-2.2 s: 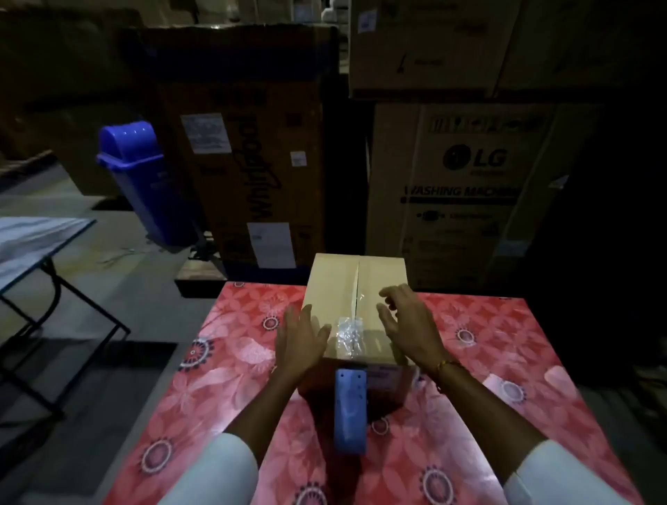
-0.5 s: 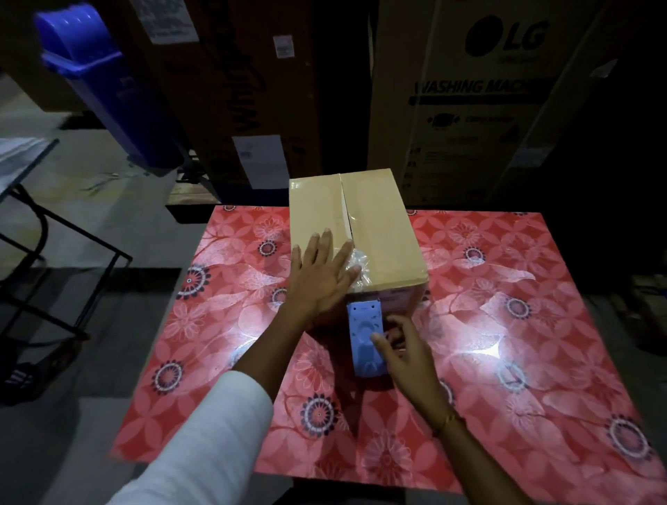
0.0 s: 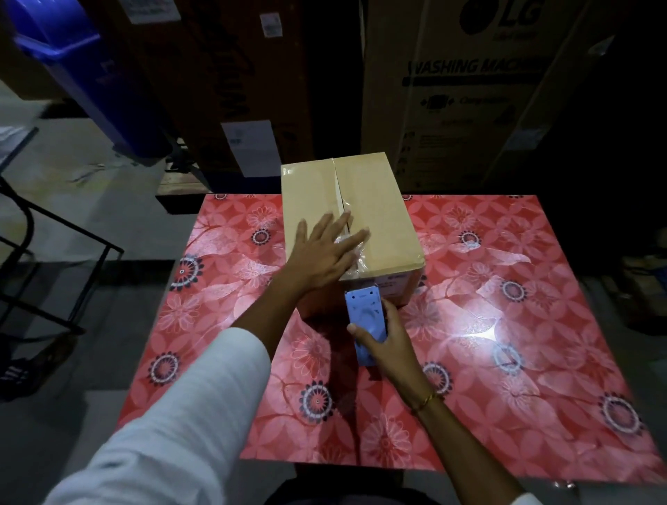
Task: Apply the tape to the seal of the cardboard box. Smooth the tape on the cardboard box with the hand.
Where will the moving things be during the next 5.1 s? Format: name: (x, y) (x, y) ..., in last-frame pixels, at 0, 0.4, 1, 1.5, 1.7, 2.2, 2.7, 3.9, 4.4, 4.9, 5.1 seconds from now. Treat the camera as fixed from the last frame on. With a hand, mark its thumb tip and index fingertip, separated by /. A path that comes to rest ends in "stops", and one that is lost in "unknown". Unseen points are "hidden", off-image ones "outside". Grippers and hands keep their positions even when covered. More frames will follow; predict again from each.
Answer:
blue tape dispenser with clear tape roll: (367, 325) (366, 328) (367, 340) (366, 341) (369, 346) (384, 371) (403, 365) stops
left hand: (357, 250)/(363, 225) (358, 249)/(364, 224) (358, 249)/(361, 225) (366, 293)/(358, 238) (365, 294)/(358, 237) (350, 305)/(356, 236) (341, 303)/(328, 238) (338, 310)/(324, 238) (336, 308)/(323, 238) (361, 288)/(323, 237) (345, 292)/(322, 239)
right hand: (350, 328)/(368, 297) (346, 345)/(371, 307) (347, 346)/(368, 323) (342, 333)/(365, 324) (344, 330)/(357, 333) (375, 352)/(380, 350) (403, 338)/(419, 357) (356, 284)/(370, 254) (354, 291)/(366, 253) (359, 282)/(368, 255) (374, 286)/(368, 253)

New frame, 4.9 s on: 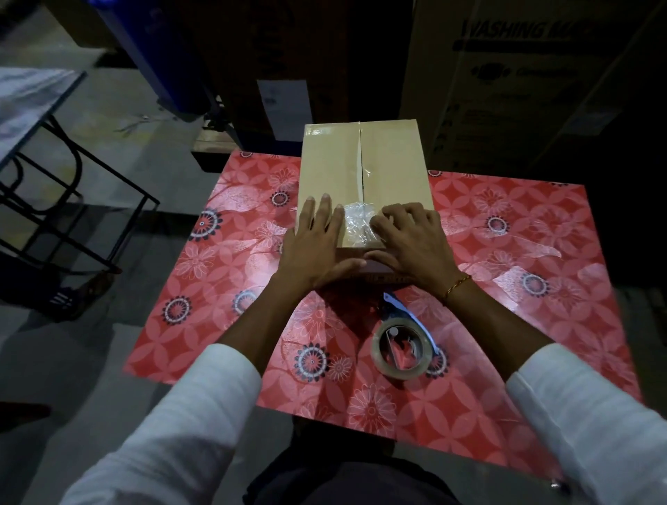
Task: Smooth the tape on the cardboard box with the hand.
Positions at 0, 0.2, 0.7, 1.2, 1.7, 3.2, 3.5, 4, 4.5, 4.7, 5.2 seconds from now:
small brown cardboard box: (363, 198) (363, 198) (365, 192) (366, 197) (365, 192) (365, 183) (372, 181) (376, 184) stops
blue tape dispenser with clear tape roll: (403, 339) (403, 339) (403, 339) (403, 339) (403, 339) (403, 339) (403, 339) (403, 339) (402, 339) (402, 339) (417, 242)
left hand: (367, 257)/(336, 202) (352, 260)/(335, 204) (354, 239)/(328, 187) (355, 155)/(319, 158) (359, 156)/(322, 142) (349, 193)/(328, 149) (343, 216)/(338, 176) (336, 229)/(341, 202) (361, 297)/(363, 290) (363, 299)/(366, 289) (352, 186)/(355, 183)
right hand: (366, 252)/(381, 225) (382, 259)/(381, 224) (381, 237)/(388, 192) (370, 161)/(395, 154) (367, 148)/(387, 140) (375, 193)/(386, 145) (395, 217)/(395, 177) (395, 236)/(401, 217) (401, 337)/(405, 307) (402, 326)/(405, 316) (426, 238)/(418, 231)

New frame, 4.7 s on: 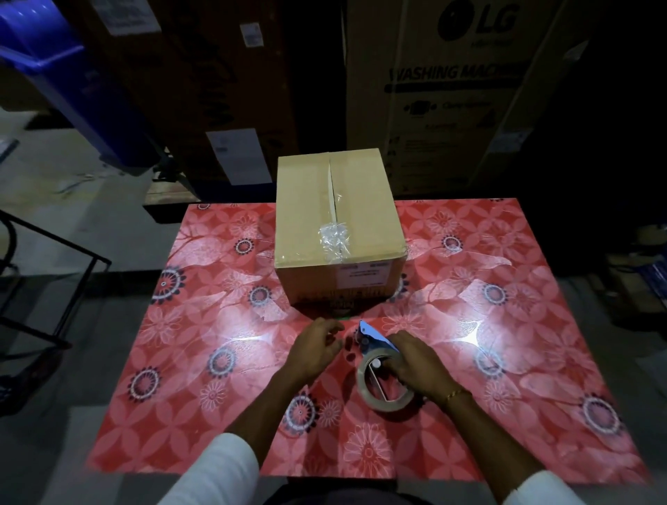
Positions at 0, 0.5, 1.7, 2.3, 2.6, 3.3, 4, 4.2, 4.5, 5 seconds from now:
small brown cardboard box: (338, 226) (338, 228) (346, 266) (349, 272) stops
blue tape dispenser with clear tape roll: (386, 371) (384, 279) (358, 302) (361, 303) (366, 280) (374, 275) (375, 276) (377, 274) (372, 275) (381, 272)
left hand: (342, 337)/(343, 326) (314, 232)/(317, 229) (322, 269)/(313, 257) (341, 255)/(342, 258) (338, 239)/(336, 242) (353, 233)/(353, 221) (378, 245)/(373, 238) (361, 227)/(358, 230) (355, 226)/(358, 232) (353, 230)/(354, 232)
right hand: (384, 357)/(385, 346) (391, 271)/(383, 266) (365, 286)/(363, 286) (370, 291)/(364, 292) (380, 273)/(368, 257) (356, 228)/(357, 230) (360, 209)/(362, 211) (360, 212)/(363, 214) (365, 212)/(367, 216) (385, 197)/(386, 202)

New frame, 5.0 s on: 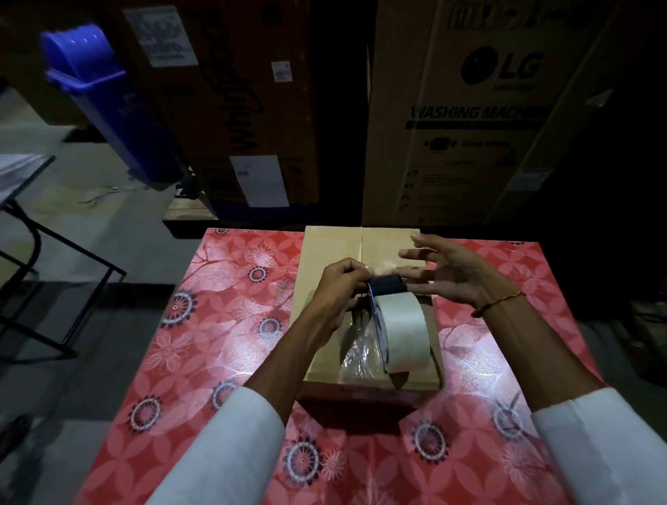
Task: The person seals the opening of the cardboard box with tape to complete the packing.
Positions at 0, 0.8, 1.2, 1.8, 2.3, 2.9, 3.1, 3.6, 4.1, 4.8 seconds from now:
left hand: (371, 273)/(371, 276) (373, 268)/(377, 274) (368, 268)/(371, 270) (369, 271)/(371, 271) (365, 271)/(371, 275) (366, 271)/(369, 274) (362, 270)/(369, 276) (372, 270)/(372, 274) (372, 268)/(371, 272) (381, 261)/(377, 269)
right hand: (406, 244)/(407, 247) (396, 262)/(391, 266) (396, 261)/(392, 264) (400, 266)/(393, 265) (398, 265)/(390, 269) (396, 262)/(385, 267) (398, 262)/(386, 267) (397, 262)/(385, 266) (394, 246)/(384, 262) (386, 258)/(376, 266)

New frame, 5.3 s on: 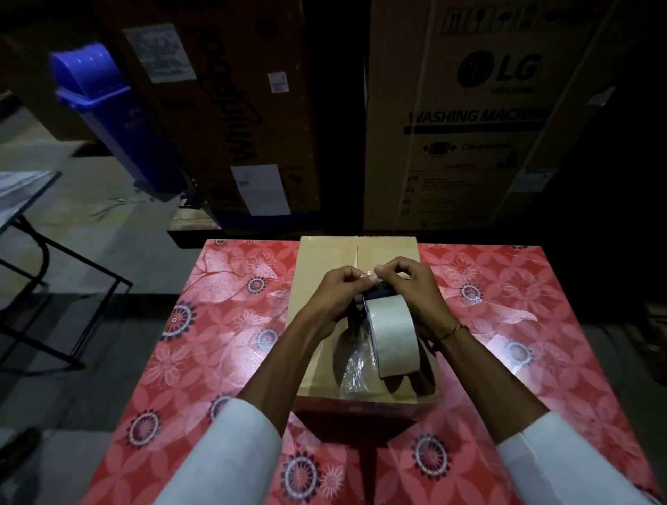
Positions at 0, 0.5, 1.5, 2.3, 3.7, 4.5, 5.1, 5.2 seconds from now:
blue tape dispenser with clear tape roll: (391, 328) (389, 327) (391, 328) (389, 328) (385, 344) (382, 353) (448, 358) (468, 364)
left hand: (377, 277)/(373, 283) (378, 280)/(374, 284) (370, 277)/(374, 285) (376, 267)/(376, 281) (343, 271)/(348, 277) (366, 304)/(371, 289) (445, 314)/(445, 292) (463, 321)/(460, 304)
right hand: (379, 267)/(378, 278) (380, 267)/(379, 279) (382, 266)/(378, 281) (382, 267)/(374, 277) (377, 333)/(370, 305) (385, 339)/(389, 304) (459, 347)/(464, 316) (478, 354)/(483, 326)

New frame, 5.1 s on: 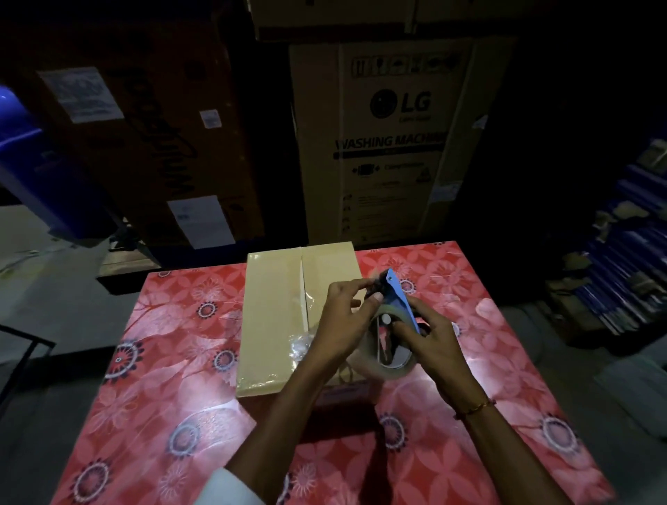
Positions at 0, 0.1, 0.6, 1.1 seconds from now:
blue tape dispenser with clear tape roll: (386, 330) (402, 334) (462, 367) (454, 375)
left hand: (377, 293)/(376, 277) (392, 298)/(390, 286) (466, 349)/(452, 336) (463, 352)/(451, 347)
right hand: (393, 321)/(393, 294) (409, 324)/(409, 300) (464, 360)/(467, 347) (457, 369)/(457, 356)

